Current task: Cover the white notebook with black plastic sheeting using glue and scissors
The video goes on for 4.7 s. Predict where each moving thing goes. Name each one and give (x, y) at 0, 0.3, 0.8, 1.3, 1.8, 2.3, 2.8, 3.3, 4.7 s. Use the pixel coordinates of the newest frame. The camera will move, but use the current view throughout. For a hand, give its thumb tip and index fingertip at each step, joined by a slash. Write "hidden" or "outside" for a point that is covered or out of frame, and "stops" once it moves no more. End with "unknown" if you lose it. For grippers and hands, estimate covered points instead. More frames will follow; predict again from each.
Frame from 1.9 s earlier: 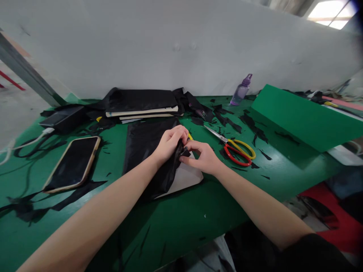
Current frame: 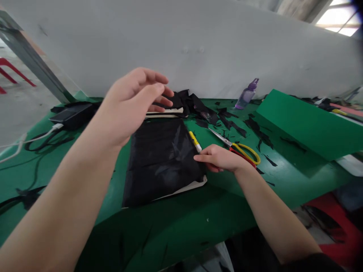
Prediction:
left hand: (161, 88)/(169, 84) (156, 82)/(166, 75) (188, 121)/(192, 123) (205, 182)/(197, 179) (198, 184)/(203, 184) (199, 185)/(204, 181) (204, 196)/(209, 185) (204, 211)/(205, 195) (170, 208)/(178, 194)
right hand: (196, 159)/(209, 166) (205, 162)/(195, 167) (201, 141)/(207, 149) (195, 151)/(202, 159) (194, 154)/(203, 160) (195, 161)/(202, 164) (197, 164)/(200, 161) (195, 155)/(199, 157) (181, 165)/(182, 145)

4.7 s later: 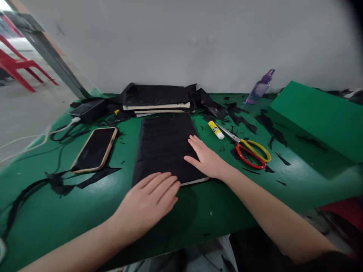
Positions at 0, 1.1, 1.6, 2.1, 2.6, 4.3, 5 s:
left hand: (174, 198)/(181, 186) (150, 189)/(161, 186) (153, 192)/(157, 190) (147, 194)/(158, 192) (145, 192)/(154, 191) (154, 200)/(158, 204) (217, 200)/(220, 167)

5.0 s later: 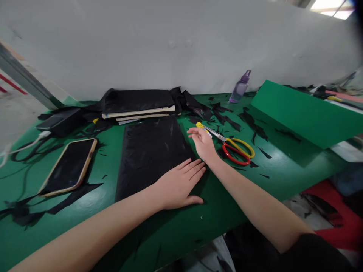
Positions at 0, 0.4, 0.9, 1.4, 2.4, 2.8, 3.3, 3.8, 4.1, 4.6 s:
left hand: (205, 204)/(207, 170) (205, 205)/(207, 171) (205, 204)/(209, 171) (205, 203)/(209, 173) (190, 160)/(194, 153) (178, 148)/(178, 147) (175, 144)/(176, 149) (174, 147)/(177, 147) (174, 143)/(177, 149) (167, 154)/(167, 150)
right hand: (193, 134)/(189, 131) (176, 131)/(183, 136) (177, 134)/(182, 133) (182, 143)/(187, 145) (188, 146)/(186, 143) (187, 140)/(182, 141) (180, 158)/(171, 151) (179, 173)/(168, 165) (177, 170)/(173, 167) (176, 173)/(166, 156)

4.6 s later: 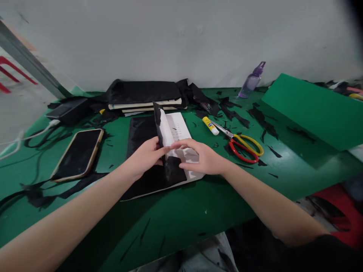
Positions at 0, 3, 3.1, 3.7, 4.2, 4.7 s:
scissors with red and yellow handles: (237, 140) hidden (201, 120) (190, 139) (188, 147) (189, 149)
left hand: (174, 147)/(173, 143) (150, 169)/(146, 185) (150, 169)/(146, 184) (146, 167)/(147, 172) (145, 168)/(146, 175) (146, 168)/(144, 178)

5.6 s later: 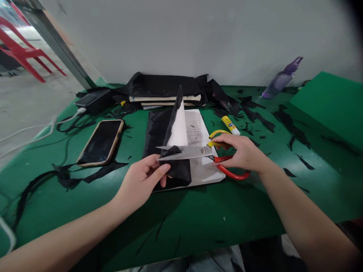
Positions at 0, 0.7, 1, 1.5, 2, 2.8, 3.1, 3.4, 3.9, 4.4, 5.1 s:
scissors with red and yellow handles: (212, 152) (213, 154) (213, 153) (214, 152) (223, 129) (210, 150) (210, 151) (210, 152) (210, 154) (211, 154) (231, 122)
left hand: (169, 164)/(167, 173) (167, 164)/(167, 173) (168, 163)/(166, 172) (168, 164)/(167, 172) (168, 164)/(167, 171) (172, 170)/(167, 179) (170, 171)/(171, 177) (169, 171)/(170, 180) (170, 171)/(167, 184) (172, 170)/(167, 184) (171, 169)/(169, 177)
right hand: (216, 164)/(211, 143) (218, 164)/(214, 147) (218, 163)/(216, 149) (218, 160)/(221, 149) (220, 142)/(227, 127) (217, 153)/(214, 139) (217, 154)/(214, 141) (216, 154)/(213, 141) (217, 155)/(213, 144) (218, 154)/(215, 145) (228, 134)/(237, 126)

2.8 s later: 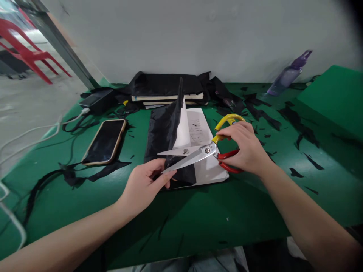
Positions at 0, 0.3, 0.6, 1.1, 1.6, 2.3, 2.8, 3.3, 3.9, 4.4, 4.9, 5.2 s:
scissors with red and yellow handles: (213, 150) (213, 150) (213, 151) (213, 153) (214, 153) (235, 120) (229, 125) (232, 122) (226, 135) (231, 142) stops
yellow glue stick: (232, 122) (232, 122) (232, 122) (232, 122) (232, 122) (232, 122) (232, 122) (232, 122) (232, 122) (237, 122) (239, 120) (247, 114)
left hand: (174, 170)/(170, 179) (173, 171)/(174, 176) (171, 171)/(173, 180) (173, 171)/(169, 184) (174, 169)/(169, 183) (174, 169)/(172, 177) (168, 163)/(167, 170) (162, 160)/(163, 163) (170, 166)/(165, 172) (173, 168)/(170, 170) (178, 171)/(172, 153) (179, 173)/(169, 147)
right hand: (221, 152)/(218, 138) (220, 153)/(217, 140) (219, 154)/(217, 141) (220, 155)/(216, 143) (222, 154)/(218, 144) (232, 133)/(241, 124) (228, 136)/(236, 127) (227, 133)/(235, 125) (225, 139)/(233, 133) (238, 130)/(247, 135) (241, 126)/(242, 121) (228, 120)/(238, 108)

